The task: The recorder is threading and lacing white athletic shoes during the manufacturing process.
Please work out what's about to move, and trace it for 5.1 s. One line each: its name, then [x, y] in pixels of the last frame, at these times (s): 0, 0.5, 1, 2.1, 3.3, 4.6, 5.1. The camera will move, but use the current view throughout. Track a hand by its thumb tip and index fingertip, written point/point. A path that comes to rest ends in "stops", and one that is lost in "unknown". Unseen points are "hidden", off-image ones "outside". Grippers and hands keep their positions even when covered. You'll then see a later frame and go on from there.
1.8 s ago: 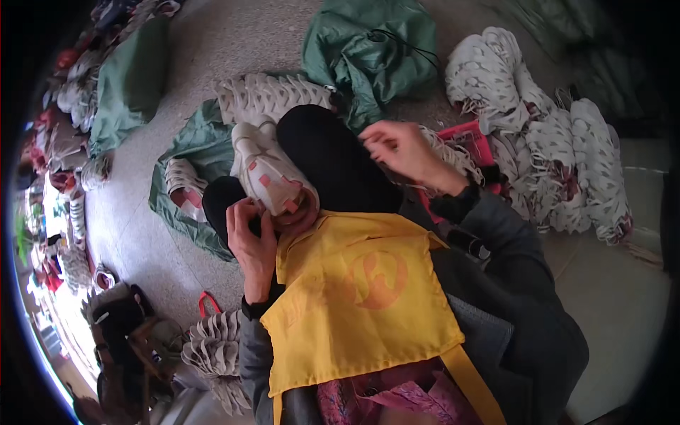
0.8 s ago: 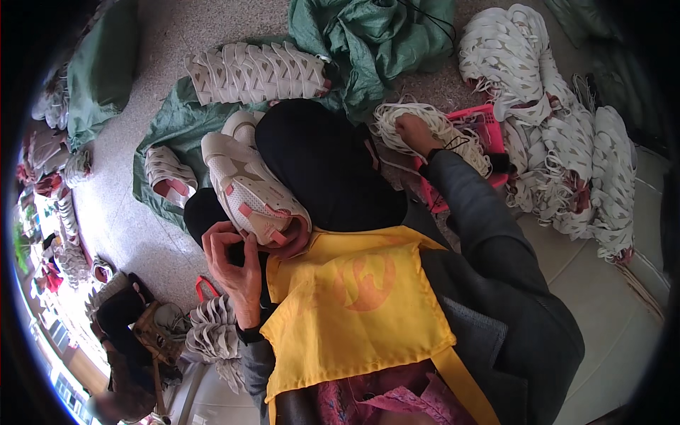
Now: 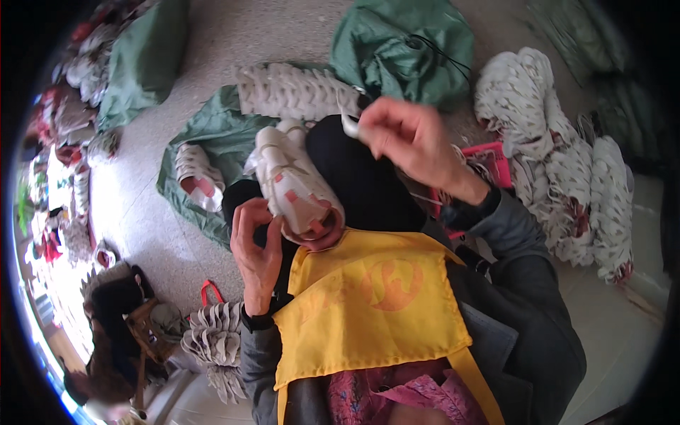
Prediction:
flat white shoelace: [351, 125] [333, 202] [355, 165] [302, 185] [299, 170] stops
left hand: [275, 219]/[267, 219] [296, 229]/[294, 232] [285, 227]/[281, 226] [300, 203]/[281, 199] [289, 180]/[275, 186] stops
right hand: [362, 133]/[360, 134] [375, 173]/[375, 171] [434, 109]/[436, 105] [310, 184]/[313, 184] [305, 168]/[310, 165] [302, 168]/[306, 164] [301, 164]/[303, 161]

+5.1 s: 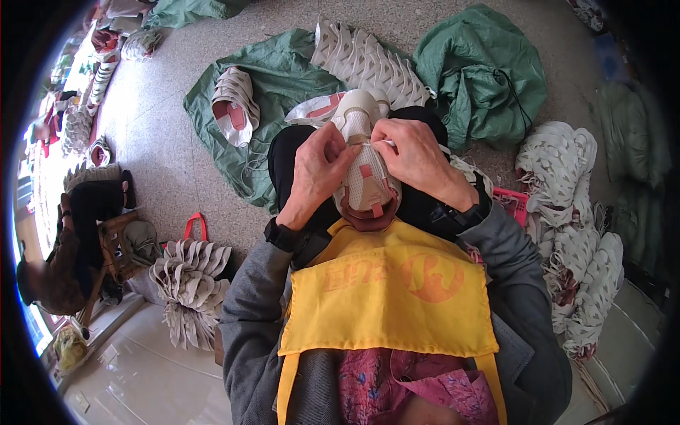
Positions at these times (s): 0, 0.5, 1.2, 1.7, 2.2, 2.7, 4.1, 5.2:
flat white shoelace: [371, 143] [369, 143] [363, 141] [362, 141] [363, 140] [364, 141] [354, 141] [348, 146]
left hand: [357, 149]/[339, 149] [357, 147]/[340, 147] [357, 147]/[340, 146] [355, 147]/[339, 147] [357, 146]/[341, 143] [356, 147]/[342, 144] [346, 147]/[341, 142] [286, 176]/[272, 168]
right hand: [377, 139]/[379, 137] [375, 139]/[380, 137] [374, 139]/[376, 134] [372, 140]/[375, 135] [369, 138]/[376, 133] [369, 138]/[374, 134] [364, 139]/[366, 133] [406, 141]/[398, 130]

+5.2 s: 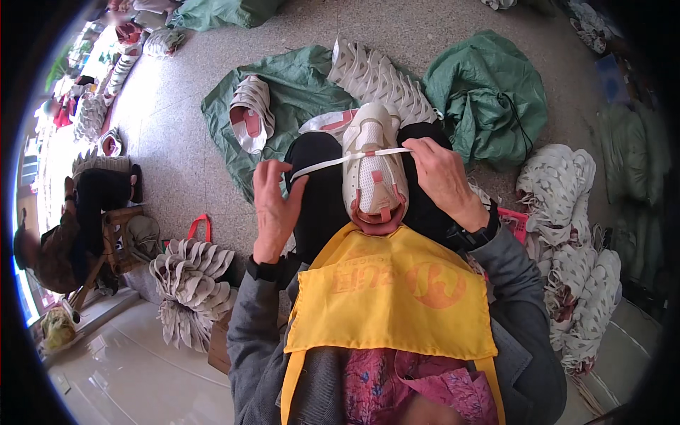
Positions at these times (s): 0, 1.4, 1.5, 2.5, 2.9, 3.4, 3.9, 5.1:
left hand: [301, 179]/[288, 170] [240, 182]/[243, 176] [216, 186]/[218, 180] [142, 215]/[142, 215] [146, 219]/[147, 218] [122, 220]/[122, 220] [111, 225]/[109, 225] [103, 238]/[103, 238]
right hand: [415, 154]/[408, 143] [468, 169]/[467, 166] [471, 176]/[470, 172] [538, 167]/[534, 161] [559, 185]/[557, 179] [557, 175]/[555, 169] [572, 182]/[570, 176] [578, 188]/[575, 189]

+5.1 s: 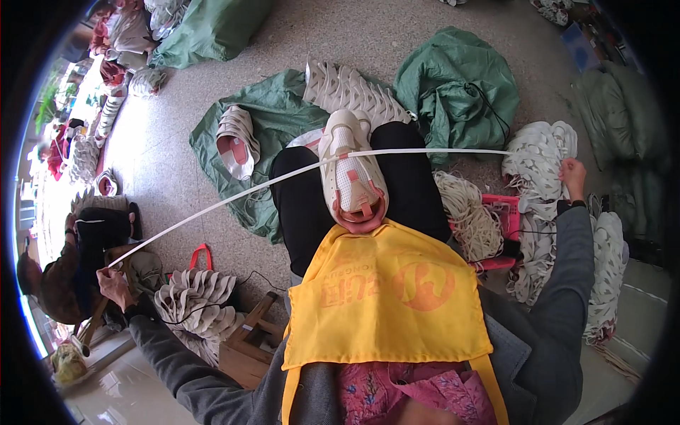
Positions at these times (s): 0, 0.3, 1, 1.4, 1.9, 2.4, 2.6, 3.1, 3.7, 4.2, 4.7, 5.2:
left hand: [108, 268]/[108, 268] [103, 269]/[104, 270] [97, 254]/[97, 253] [277, 256]/[274, 261] [320, 190]/[314, 189] [324, 167]/[318, 168] [325, 165]/[320, 167] [326, 161]/[321, 163] [327, 154]/[324, 156] [329, 159]/[322, 159] [328, 160]/[324, 157] [333, 160]/[327, 157]
right hand: [563, 158]/[560, 160] [568, 142]/[566, 143] [569, 117]/[566, 119] [459, 170]/[450, 171] [380, 152]/[376, 145] [369, 147]/[367, 145] [367, 146]/[367, 145] [363, 152]/[367, 147] stops

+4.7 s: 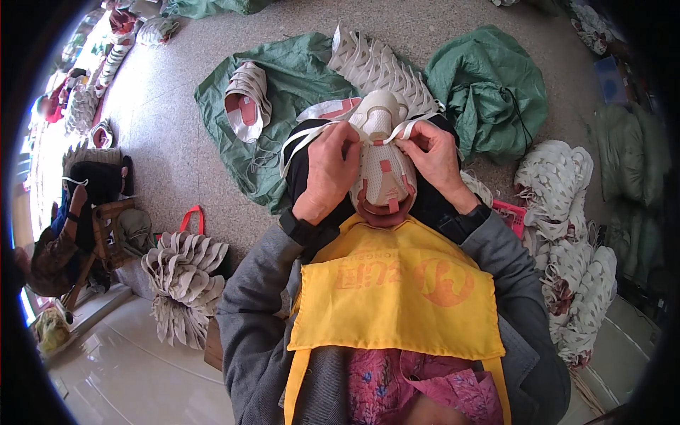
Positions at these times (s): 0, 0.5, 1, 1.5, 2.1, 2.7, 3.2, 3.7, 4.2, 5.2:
flat white shoelace: [378, 141] [378, 144] [378, 143] [376, 143] [377, 144] [341, 130] [344, 131] stops
left hand: [356, 141]/[352, 138] [360, 142]/[354, 138] [359, 145]/[359, 142] [359, 144]/[346, 142] [367, 151]/[354, 146] [390, 156]/[383, 146] [389, 156]/[386, 147] [392, 159]/[390, 145] [393, 155]/[388, 145] [381, 161]/[380, 144]
right hand: [398, 141]/[400, 137] [396, 142]/[398, 137] [398, 141]/[398, 135] [394, 139]/[399, 132] [399, 158]/[400, 138] [404, 154]/[397, 136] [406, 153]/[397, 143] [405, 156]/[399, 144] [404, 152]/[400, 142] [400, 150]/[405, 138]

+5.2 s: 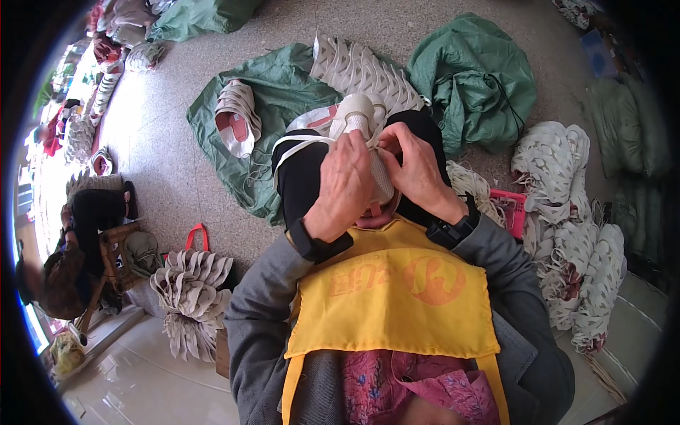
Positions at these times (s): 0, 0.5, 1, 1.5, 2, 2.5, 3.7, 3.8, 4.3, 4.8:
flat white shoelace: [327, 139] [339, 149] [343, 129] [354, 138] [353, 149] [352, 149] [388, 160] [383, 158] [363, 145] [365, 143]
left hand: [365, 162]/[361, 146] [337, 185]/[324, 175] [348, 161]/[341, 135] [341, 161]/[338, 145] [342, 165]/[341, 149] [341, 156]/[341, 146] [369, 167]/[363, 162] [359, 158]/[355, 161] [360, 157]/[357, 154] [362, 158]/[357, 155]
right hand: [383, 149]/[385, 137] [360, 155]/[362, 150] [358, 154]/[362, 137] [358, 150]/[358, 135] [355, 158]/[357, 150] [354, 156]/[356, 150] [403, 154]/[402, 155] [401, 140]/[392, 138] [371, 153]/[363, 148] [368, 160]/[365, 147]

